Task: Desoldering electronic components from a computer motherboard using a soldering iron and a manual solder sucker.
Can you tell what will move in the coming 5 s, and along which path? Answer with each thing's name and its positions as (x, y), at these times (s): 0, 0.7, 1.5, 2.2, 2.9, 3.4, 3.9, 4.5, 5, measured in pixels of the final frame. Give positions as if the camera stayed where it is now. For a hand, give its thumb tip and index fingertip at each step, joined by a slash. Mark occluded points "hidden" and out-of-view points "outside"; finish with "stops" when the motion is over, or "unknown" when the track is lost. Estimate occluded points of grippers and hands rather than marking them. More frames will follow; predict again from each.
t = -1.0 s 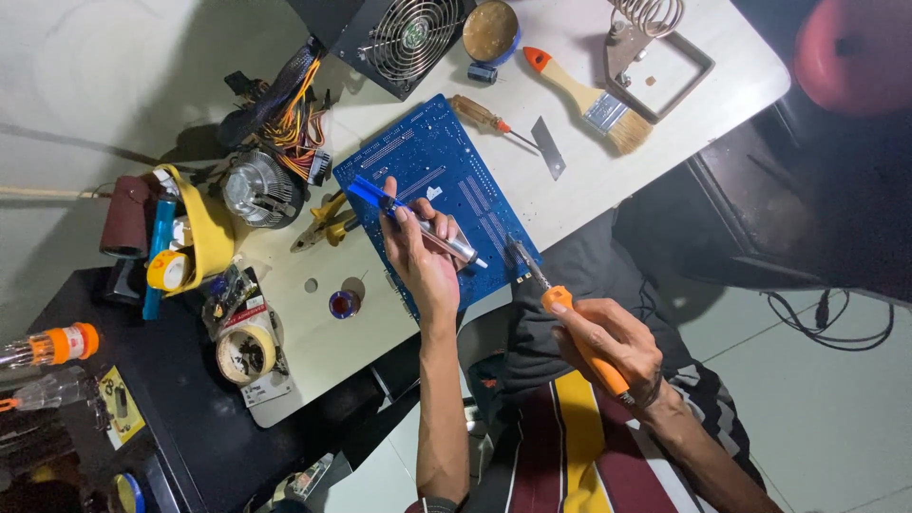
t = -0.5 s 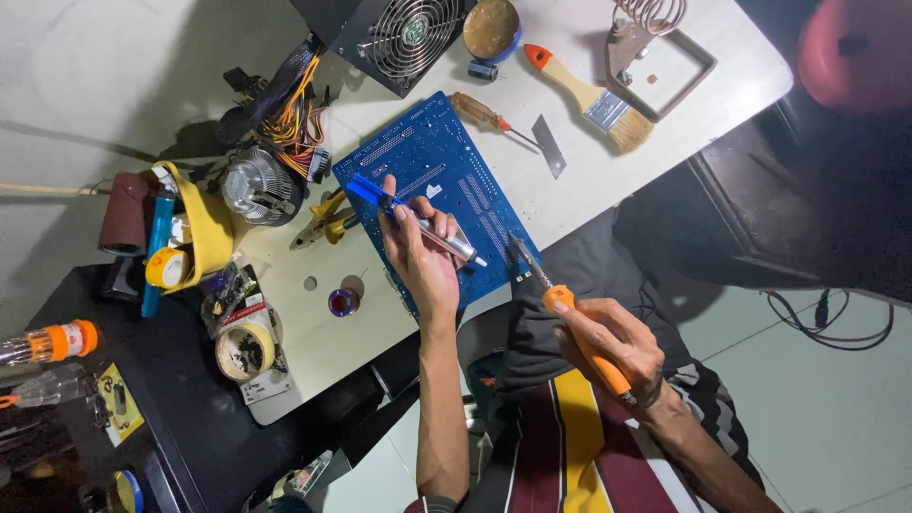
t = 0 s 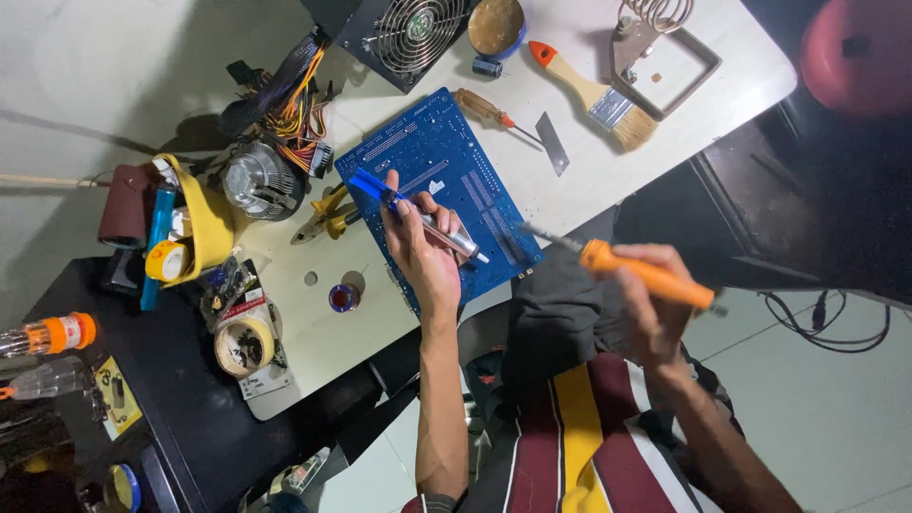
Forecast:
orange-handled soldering iron: (618, 265) (595, 150) (591, 142) (592, 140) (596, 141) (619, 158) (601, 303) (600, 309) (611, 295)
blue and silver solder sucker: (420, 218) (421, 216) (420, 218) (420, 216) (420, 217) (418, 216) (419, 218) (413, 218) (336, 269)
left hand: (403, 203)/(392, 173) (405, 204)/(396, 173) (405, 205)/(393, 175) (405, 204)/(394, 174) (404, 204)/(393, 173) (403, 204)/(392, 173) (402, 203)/(393, 173) (395, 205)/(387, 174) (317, 255)/(304, 231)
right hand: (618, 263)/(612, 248) (586, 131)/(579, 156) (574, 120)/(579, 160) (584, 116)/(582, 148) (590, 117)/(588, 149) (601, 142)/(593, 160) (586, 307)/(585, 288) (581, 310)/(584, 292) (597, 290)/(600, 277)

